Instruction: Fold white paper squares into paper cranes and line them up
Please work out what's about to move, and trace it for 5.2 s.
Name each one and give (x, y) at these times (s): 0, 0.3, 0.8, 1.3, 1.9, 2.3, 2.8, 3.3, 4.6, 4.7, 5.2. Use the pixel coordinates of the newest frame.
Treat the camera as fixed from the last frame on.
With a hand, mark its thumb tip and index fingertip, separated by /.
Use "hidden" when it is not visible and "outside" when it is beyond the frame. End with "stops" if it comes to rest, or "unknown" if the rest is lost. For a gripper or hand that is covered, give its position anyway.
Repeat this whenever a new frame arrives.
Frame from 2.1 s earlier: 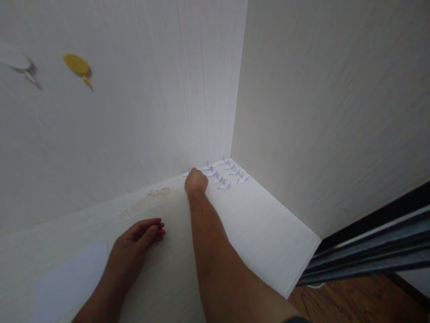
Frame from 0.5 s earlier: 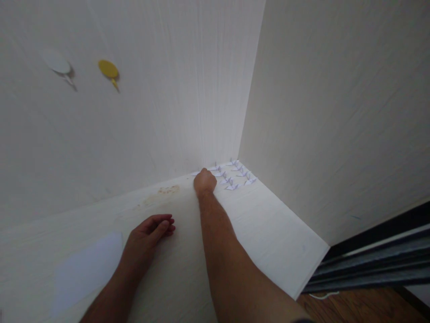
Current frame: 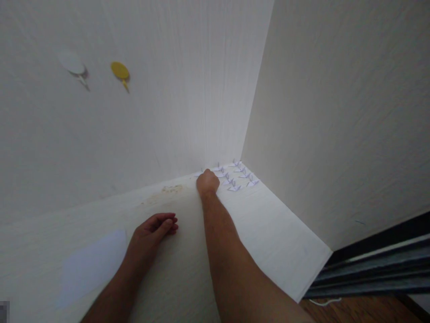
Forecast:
white paper square: (93, 266) (93, 266) (93, 266) (93, 266) (93, 266) (93, 266) (93, 266) (93, 266) (93, 266) (93, 266) (102, 274)
left hand: (175, 218)/(174, 217) (175, 218)/(174, 217) (174, 221)/(175, 219) (173, 221)/(174, 219) (173, 221)/(175, 219) (173, 220)/(174, 219) (173, 221)/(175, 222) (173, 222)/(174, 224) (120, 281)/(123, 262) (120, 281)/(123, 262) (129, 276)/(125, 260)
right hand: (205, 176)/(204, 176) (205, 177)/(206, 177) (203, 179)/(206, 180) (205, 175)/(205, 177) (206, 175)/(206, 177) (205, 177)/(206, 178) (193, 203)/(194, 211) (189, 204)/(192, 215) stops

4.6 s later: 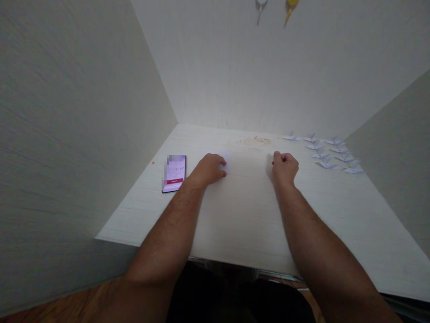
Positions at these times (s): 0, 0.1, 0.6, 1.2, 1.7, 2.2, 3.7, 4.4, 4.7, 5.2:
white paper square: (215, 163) (215, 163) (217, 164) (217, 162) (216, 163) (216, 163) (234, 152) (246, 160) (248, 163) (261, 157)
left hand: (223, 173)/(225, 165) (224, 173)/(225, 165) (228, 173)/(226, 165) (228, 169)/(227, 162) (226, 167)/(227, 164) (223, 167)/(226, 163) (231, 150)/(230, 149) (240, 158)/(233, 161) (241, 159)/(236, 162) (236, 144)/(244, 156)
right hand: (276, 151)/(275, 160) (277, 151)/(275, 160) (277, 151)/(275, 160) (276, 152)/(275, 160) (276, 152)/(275, 160) (276, 152)/(274, 160) (269, 152)/(269, 154) (256, 160)/(261, 166) (258, 164)/(265, 169) (270, 161)/(275, 166)

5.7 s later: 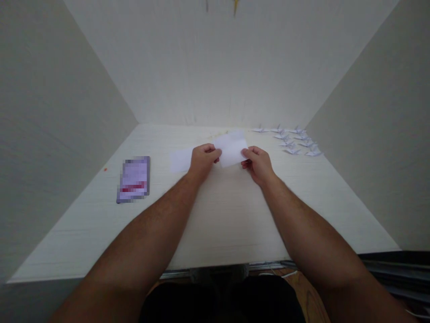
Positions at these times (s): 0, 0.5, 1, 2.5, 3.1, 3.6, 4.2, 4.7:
left hand: (221, 152)/(217, 157) (222, 149)/(220, 153) (217, 147)/(217, 149) (215, 148)/(212, 148) (220, 146)/(223, 147) (225, 150)/(220, 152) (225, 149)/(221, 155) (225, 149)/(221, 157)
right hand: (241, 150)/(245, 154) (243, 152)/(248, 154) (243, 151)/(247, 153) (238, 161)/(242, 147) (242, 151)/(250, 152) (238, 153)/(246, 154) stops

